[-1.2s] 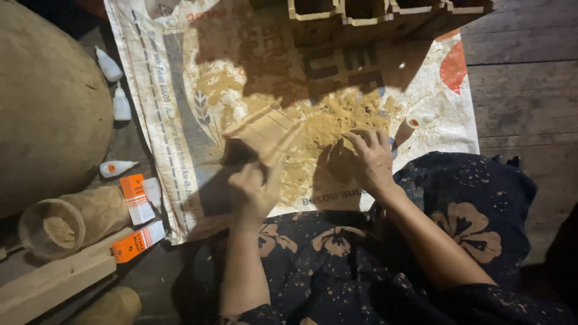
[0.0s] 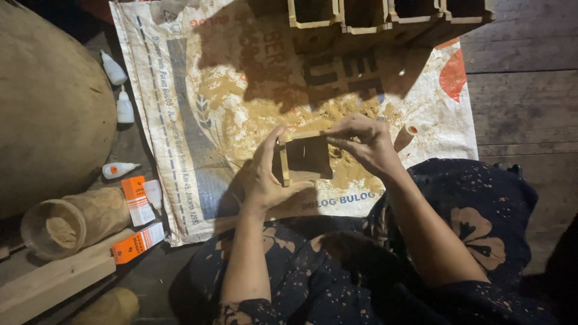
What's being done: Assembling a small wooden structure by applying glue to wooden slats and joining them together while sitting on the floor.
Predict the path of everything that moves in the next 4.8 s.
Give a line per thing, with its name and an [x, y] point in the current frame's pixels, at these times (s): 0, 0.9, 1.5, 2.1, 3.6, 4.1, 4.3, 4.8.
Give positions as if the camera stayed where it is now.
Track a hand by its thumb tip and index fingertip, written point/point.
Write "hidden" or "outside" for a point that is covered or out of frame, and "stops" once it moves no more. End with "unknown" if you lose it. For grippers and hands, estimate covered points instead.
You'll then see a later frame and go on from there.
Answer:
left hand: [316, 185]/[281, 125] [313, 186]/[284, 126] [315, 187]/[288, 128] [320, 187]/[293, 134] [316, 181]/[299, 139] [314, 183]/[298, 141] [318, 182]/[297, 139] [317, 179]/[282, 127]
right hand: [330, 142]/[329, 134] [326, 135]/[327, 124] [327, 133]/[328, 122] [350, 142]/[349, 141] [317, 163]/[302, 152] [321, 156]/[304, 146] [328, 154]/[309, 151] [353, 152]/[357, 154]

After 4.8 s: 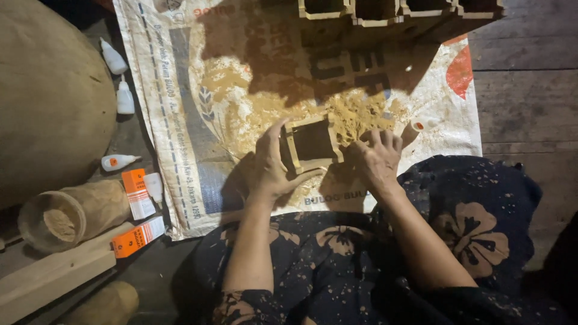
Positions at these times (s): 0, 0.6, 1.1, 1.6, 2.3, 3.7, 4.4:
small open wooden box: [311, 144] [309, 143] [309, 143] [310, 143] [321, 143] [326, 149] [321, 153]
left hand: [320, 173]/[286, 119] [320, 174]/[285, 119] [317, 174]/[285, 119] [316, 175]/[286, 117] [320, 163]/[295, 122] [318, 166]/[300, 129] [317, 165]/[306, 133]
right hand: [356, 147]/[359, 149] [345, 162]/[343, 161] [343, 155]/[342, 148] [355, 147]/[354, 141] [326, 170]/[328, 171] [361, 140]/[361, 136] [324, 136]/[326, 139]

